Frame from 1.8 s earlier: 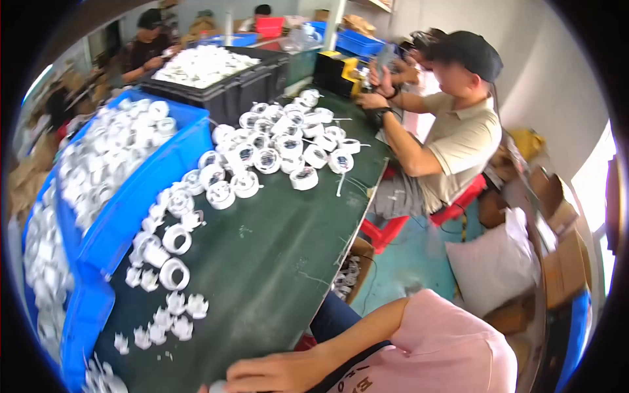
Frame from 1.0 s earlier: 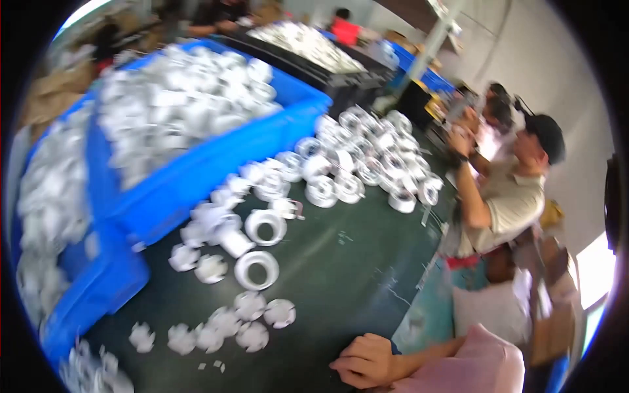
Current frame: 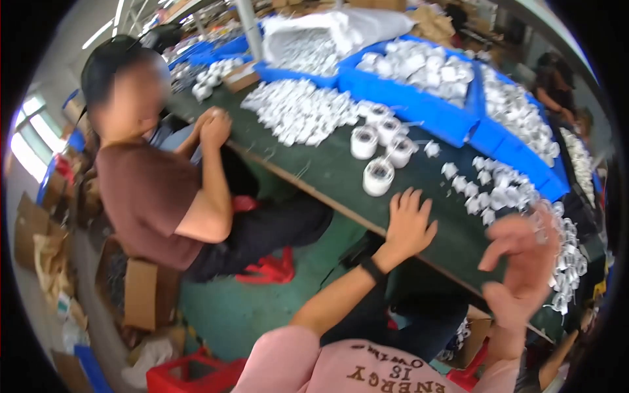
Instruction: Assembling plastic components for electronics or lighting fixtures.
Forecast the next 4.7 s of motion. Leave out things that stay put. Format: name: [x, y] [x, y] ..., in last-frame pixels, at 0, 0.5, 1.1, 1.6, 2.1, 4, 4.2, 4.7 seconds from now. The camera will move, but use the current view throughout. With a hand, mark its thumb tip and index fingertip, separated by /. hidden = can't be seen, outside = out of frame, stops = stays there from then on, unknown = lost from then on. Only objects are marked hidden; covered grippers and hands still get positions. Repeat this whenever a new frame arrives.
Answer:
left hand: [435, 223]/[430, 200] [434, 219]/[431, 198] [431, 212]/[427, 194] [435, 221]/[431, 202] [428, 238]/[427, 212] [425, 104]/[411, 91] [408, 91]/[387, 77] [422, 96]/[405, 81]

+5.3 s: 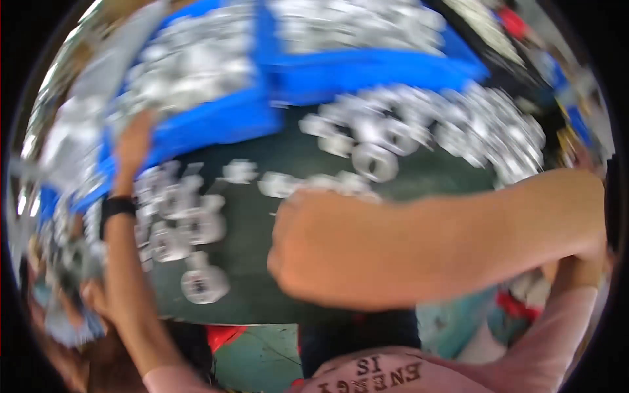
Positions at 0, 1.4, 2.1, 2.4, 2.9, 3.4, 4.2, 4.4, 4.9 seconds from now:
handful of white plastic rings: hidden hidden [362, 45] [359, 41] [362, 35] [364, 4] [387, 108] [378, 114] [377, 121]
left hand: [139, 132]/[141, 112] [355, 130]/[328, 72] [364, 48]/[325, 31] [369, 62]/[342, 23] [359, 58]/[333, 21] [358, 21]/outside [385, 127]/[343, 70] [373, 116]/[316, 77] [244, 108]/[235, 85]
right hand: [328, 266]/[314, 250] [508, 139]/[515, 119] [389, 31]/[394, 34] [364, 39]/[377, 33] [358, 36]/[368, 33] [365, 17]/[361, 18] [385, 124]/[391, 92] [386, 121]/[398, 88] [311, 148]/[309, 134]

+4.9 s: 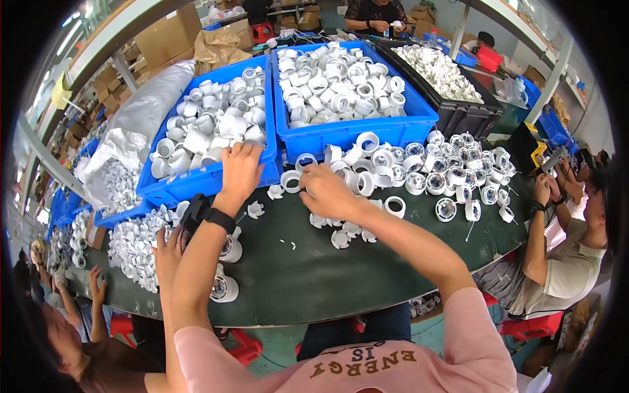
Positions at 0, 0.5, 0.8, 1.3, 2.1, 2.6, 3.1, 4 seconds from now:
white plastic ring: [292, 181] [294, 180] [295, 180] [310, 171] hidden hidden hidden hidden
left hand: [261, 165]/[255, 148] [258, 160]/[255, 151] [256, 158]/[256, 145] [264, 168]/[266, 148] [332, 109]/[313, 117] [317, 109]/[308, 117] [316, 126]/[309, 124] [327, 126]/[309, 113]
right hand: [306, 193]/[305, 183] [291, 176]/[292, 169] [299, 177]/[302, 174] [265, 225]/[254, 209] [365, 73]/[381, 72] [331, 95]/[344, 97] [330, 126]/[338, 107] [331, 127]/[337, 112]

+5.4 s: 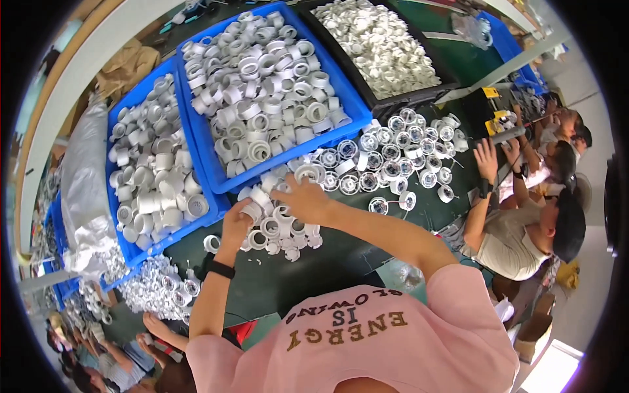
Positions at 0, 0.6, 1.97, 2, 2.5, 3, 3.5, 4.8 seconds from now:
handful of white fan blades: hidden hidden [356, 25] [355, 23] [358, 30] [361, 34] [369, 32] [336, 214]
left hand: [251, 221]/[253, 204] [248, 223]/[247, 202] [354, 44]/[323, 8] [354, 44]/[324, 7] [358, 47]/[332, 18] [364, 48]/[346, 13] [376, 45]/[363, 20] [350, 221]/[315, 191]
right hand: [295, 210]/[278, 194] [282, 216]/[270, 201] [376, 16]/[385, 15] [375, 16]/[384, 14] [373, 20]/[374, 20] [376, 18]/[367, 21] [386, 21]/[376, 22] [348, 192]/[339, 186]

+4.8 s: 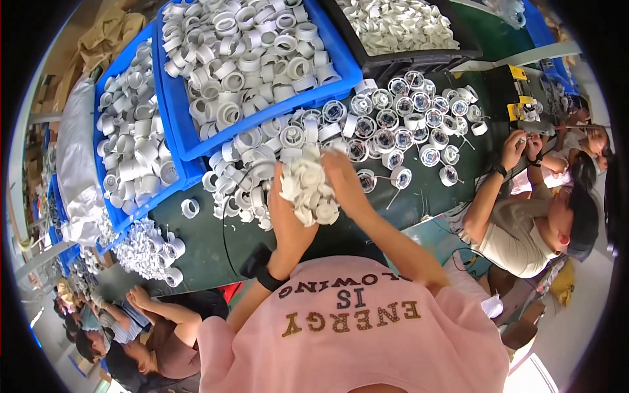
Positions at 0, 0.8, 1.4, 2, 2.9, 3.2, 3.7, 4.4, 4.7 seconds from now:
handful of white fan blades: [308, 189] [300, 176] stops
handful of white fan blades: hidden hidden [377, 27] [375, 25] [376, 10] [380, 2] [338, 60] [287, 143] [277, 151]
left hand: [324, 199]/[282, 163] [295, 162]/[266, 112] [348, 49]/[350, 13] [365, 40]/[351, 4] [385, 10]/outside outside [357, 86]/[330, 53] [290, 160]/[269, 126] [264, 136]/[283, 122]
right hand: [325, 165]/[318, 155] [321, 155]/[324, 130] [397, 14]/[413, 14] [389, 9]/[402, 14] outside outside [384, 36]/[371, 37] [296, 158]/[301, 119] [285, 171]/[283, 133]

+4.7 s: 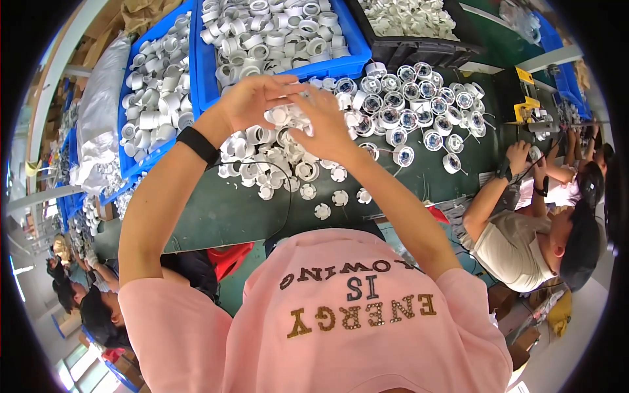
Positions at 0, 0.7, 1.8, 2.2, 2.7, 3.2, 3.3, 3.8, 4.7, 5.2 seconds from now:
handful of white fan blades: [290, 116] [326, 117] stops
white motor housing with wire: [403, 156] [403, 156] [372, 192] [369, 195] [369, 190] [310, 202] [286, 212] [241, 221] [274, 231] [288, 233]
white fan blade: [322, 211] [323, 210] [321, 194] [320, 196] [319, 200] [289, 208] [283, 210] [252, 218] [285, 226] [297, 230]
white plastic ring: hidden hidden hidden hidden hidden hidden hidden [261, 171] [292, 230] [304, 211]
left hand: [279, 83]/[298, 81] [183, 292]/[198, 256] [328, 202]/[336, 195] [330, 193]/[330, 188] [321, 186]/[324, 179] [314, 217]/[306, 186] [296, 218]/[282, 188] [223, 215]/[244, 197] [264, 222]/[279, 214] [279, 223]/[291, 216]
right hand: [293, 128]/[297, 92] [331, 217]/[320, 216] [377, 199]/[378, 179] [375, 201]/[375, 182] [371, 196]/[370, 180] [312, 206]/[312, 186] [287, 215]/[284, 197] [264, 175]/[270, 170] [289, 235]/[290, 214] [310, 220]/[310, 194]

